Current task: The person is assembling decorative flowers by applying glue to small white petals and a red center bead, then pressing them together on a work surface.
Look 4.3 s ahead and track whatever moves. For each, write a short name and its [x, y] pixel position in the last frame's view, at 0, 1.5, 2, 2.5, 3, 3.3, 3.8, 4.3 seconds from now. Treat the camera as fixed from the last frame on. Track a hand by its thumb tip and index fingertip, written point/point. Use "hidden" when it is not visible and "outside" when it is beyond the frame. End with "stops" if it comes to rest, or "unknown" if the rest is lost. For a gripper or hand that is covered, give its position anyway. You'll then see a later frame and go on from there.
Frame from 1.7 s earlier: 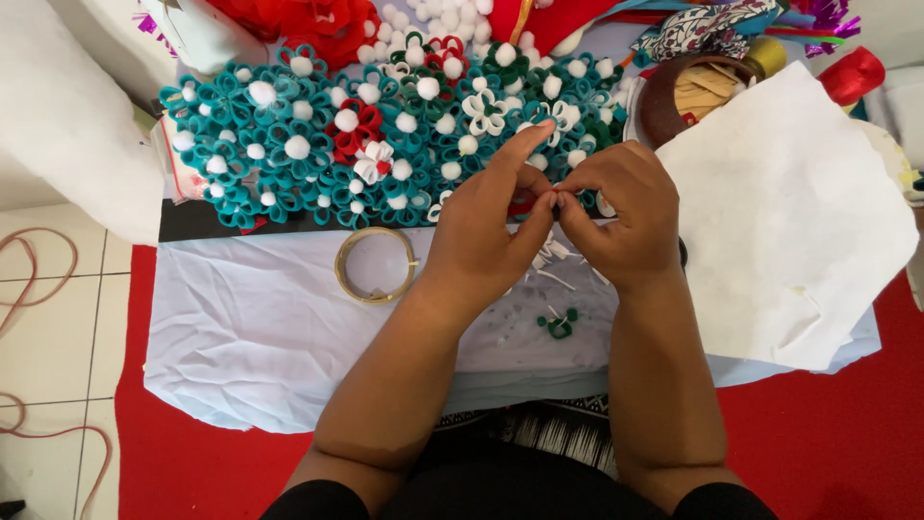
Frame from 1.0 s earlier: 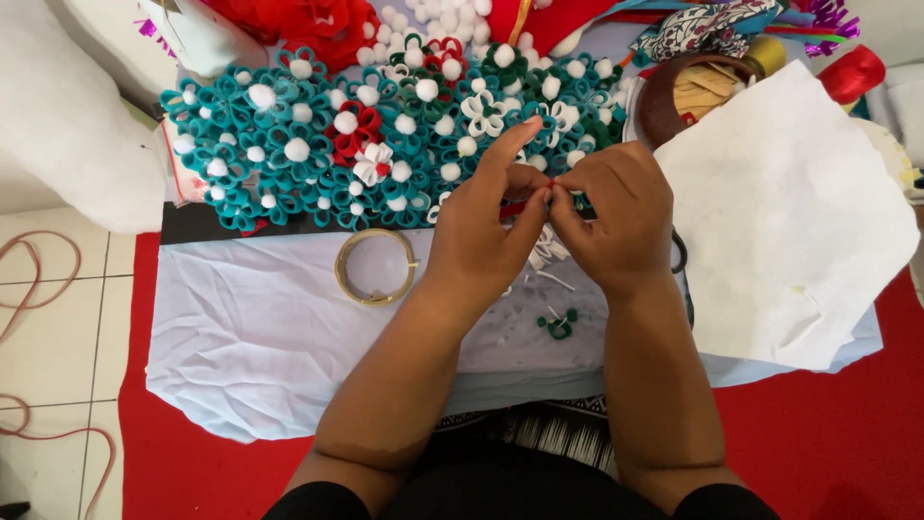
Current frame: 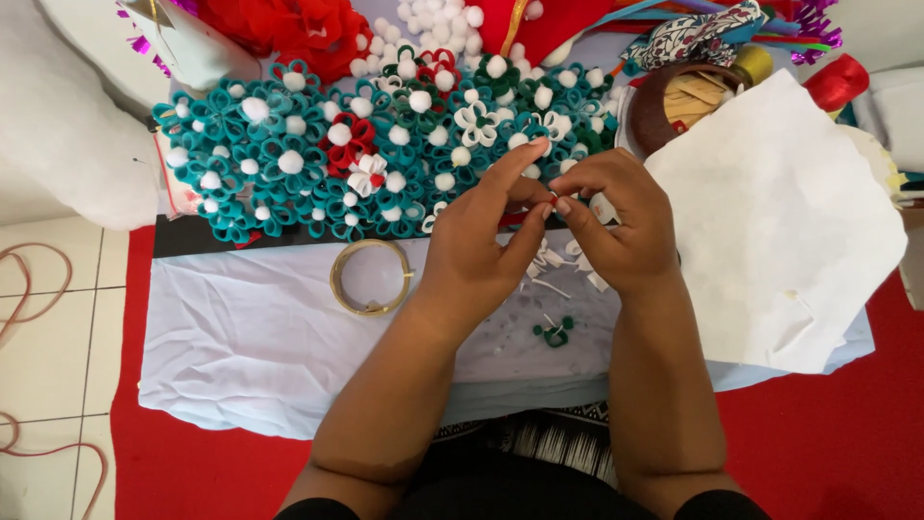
red felt strip: [550, 202] [560, 202] [561, 204] [560, 210] [560, 213] [556, 213] [566, 219] [569, 224]
left hand: [545, 206]/[542, 143] [546, 214]/[546, 143] [550, 216]/[556, 143] [553, 221]/[555, 152] [553, 223]/[557, 151] [550, 224]/[562, 156] [554, 231]/[583, 176] [562, 235]/[575, 166]
right hand: [558, 190]/[554, 186] [564, 190]/[569, 194] [556, 198]/[569, 203] [553, 211]/[572, 214] [547, 221]/[552, 189] [546, 221]/[547, 194] [553, 224]/[553, 219] [559, 231]/[555, 214]

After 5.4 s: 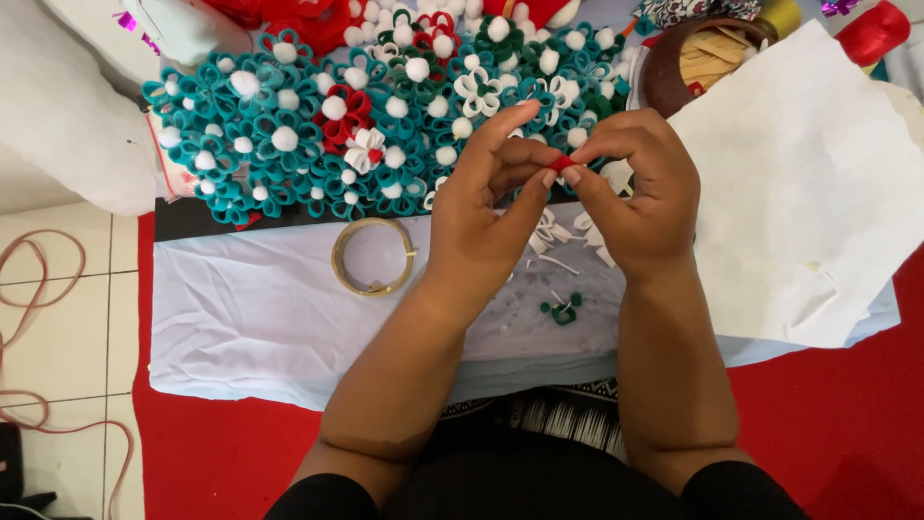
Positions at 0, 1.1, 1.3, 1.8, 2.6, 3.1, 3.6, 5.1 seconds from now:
left hand: [547, 175]/[533, 108] [553, 182]/[526, 113] [547, 174]/[515, 100] [542, 171]/[511, 99] [543, 171]/[519, 108] [548, 182]/[536, 112] [548, 182]/[538, 115] [547, 175]/[529, 109]
right hand: [570, 159]/[577, 153] [563, 172]/[575, 165] [548, 176]/[564, 168] [549, 186]/[558, 156] [568, 152]/[564, 147] [561, 167]/[569, 162] [559, 176]/[567, 167] [563, 165]/[558, 168]

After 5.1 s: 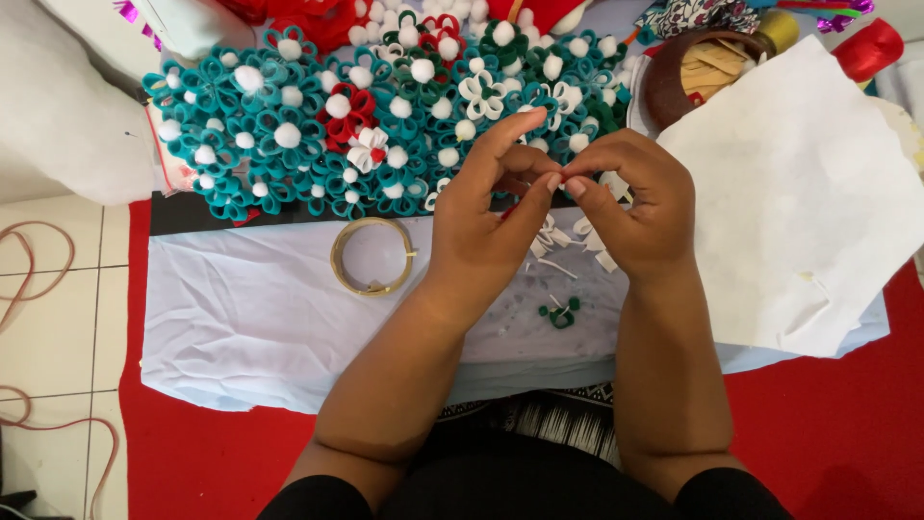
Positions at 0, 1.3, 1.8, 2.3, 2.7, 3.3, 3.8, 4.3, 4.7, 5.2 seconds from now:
left hand: [555, 177]/[539, 111] [556, 185]/[542, 108] [540, 183]/[530, 104] [561, 189]/[562, 118] [558, 189]/[525, 89] [554, 186]/[543, 103] [546, 180]/[539, 106] [550, 181]/[545, 109] [550, 183]/[547, 111] [551, 185]/[554, 115]

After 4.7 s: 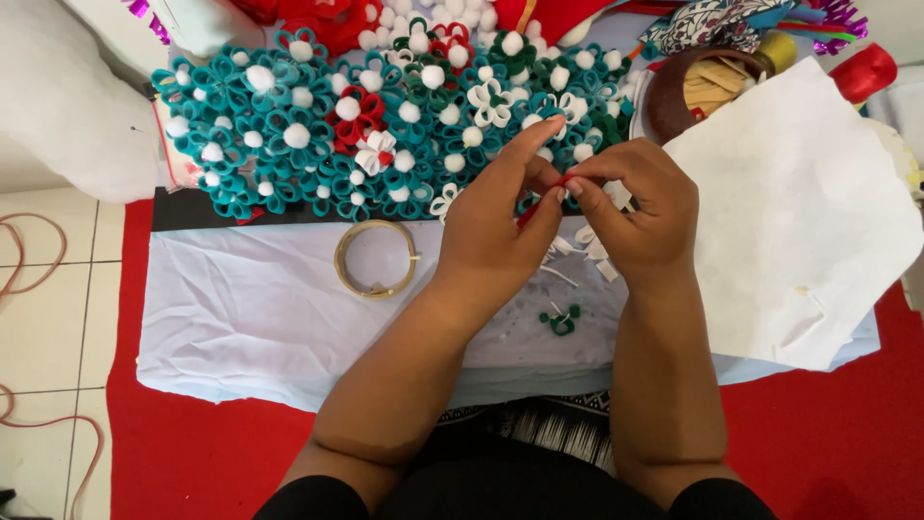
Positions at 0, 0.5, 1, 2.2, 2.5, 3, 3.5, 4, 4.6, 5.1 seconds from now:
left hand: [556, 191]/[556, 121] [557, 192]/[563, 124] [552, 189]/[562, 122] [560, 186]/[562, 120] [561, 185]/[572, 123] [563, 189]/[580, 122] [560, 191]/[563, 118] [564, 189]/[551, 115] [564, 183]/[536, 105] [561, 179]/[533, 105]

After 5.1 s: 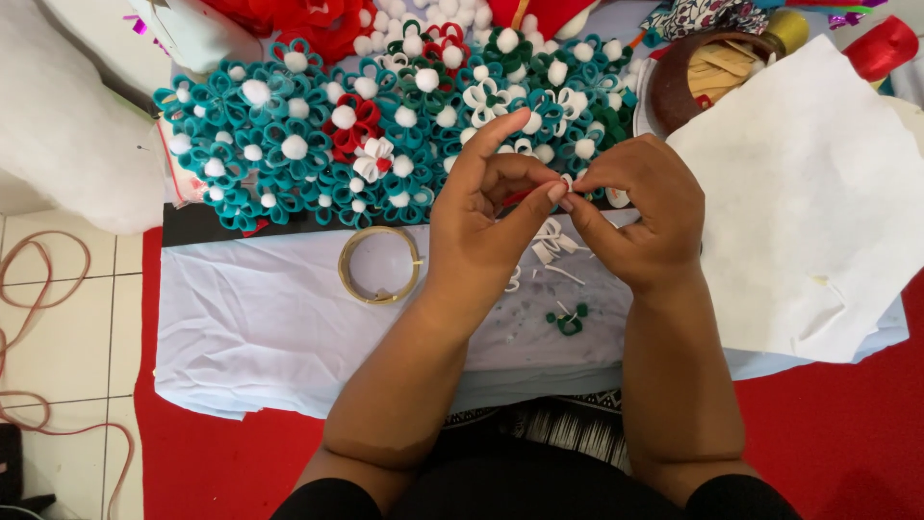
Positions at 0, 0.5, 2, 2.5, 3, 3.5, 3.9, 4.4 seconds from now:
red felt strip: [543, 188] [547, 187] hidden [538, 189] [533, 190] [561, 183] [581, 190] [577, 197]
left hand: [557, 187]/[525, 113] [561, 189]/[529, 114] [568, 203]/[529, 105] [534, 179]/[504, 114] [527, 170]/[503, 118] [527, 172]/[510, 125] [557, 197]/[539, 134] [572, 211]/[543, 124]
right hand: [564, 189]/[577, 186] [561, 187]/[569, 189] [530, 268]/[538, 211] [536, 217]/[551, 212] [545, 203]/[540, 214] [587, 187]/[598, 185] [600, 174]/[616, 169] [575, 182]/[586, 176]

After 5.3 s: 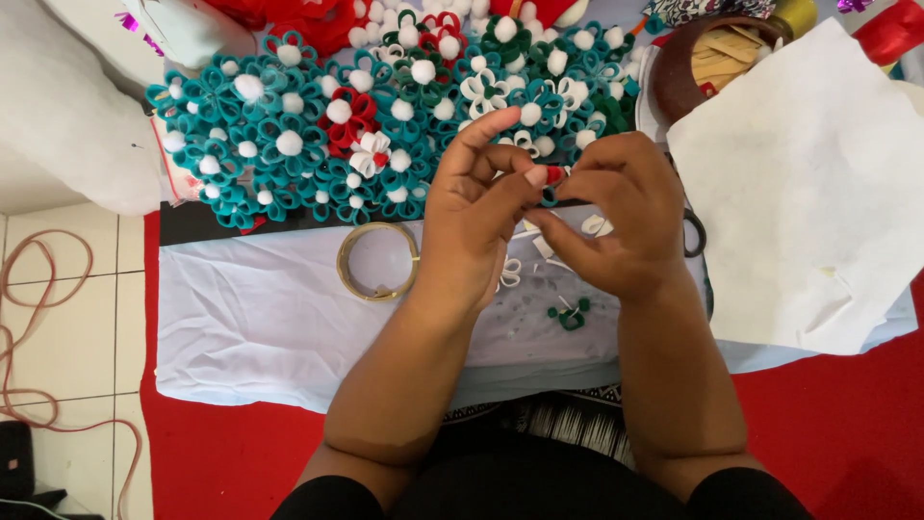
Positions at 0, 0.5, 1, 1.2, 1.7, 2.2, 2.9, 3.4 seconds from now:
red felt strip: [552, 175] [557, 169] [547, 174] [547, 174] [557, 172] [567, 180] [576, 183] [575, 187]
left hand: [535, 172]/[516, 112] [540, 165]/[531, 129] [532, 164]/[522, 131] [530, 163]/[518, 130] [536, 170]/[524, 133] [545, 175]/[536, 133] [557, 175]/[540, 132] [561, 185]/[537, 127]
right hand: [532, 202]/[563, 191] [551, 175]/[555, 189] [554, 182]/[552, 191] [557, 180]/[559, 190] [572, 175]/[584, 177] [571, 181]/[592, 177] [578, 180]/[599, 176] [581, 185]/[587, 173]

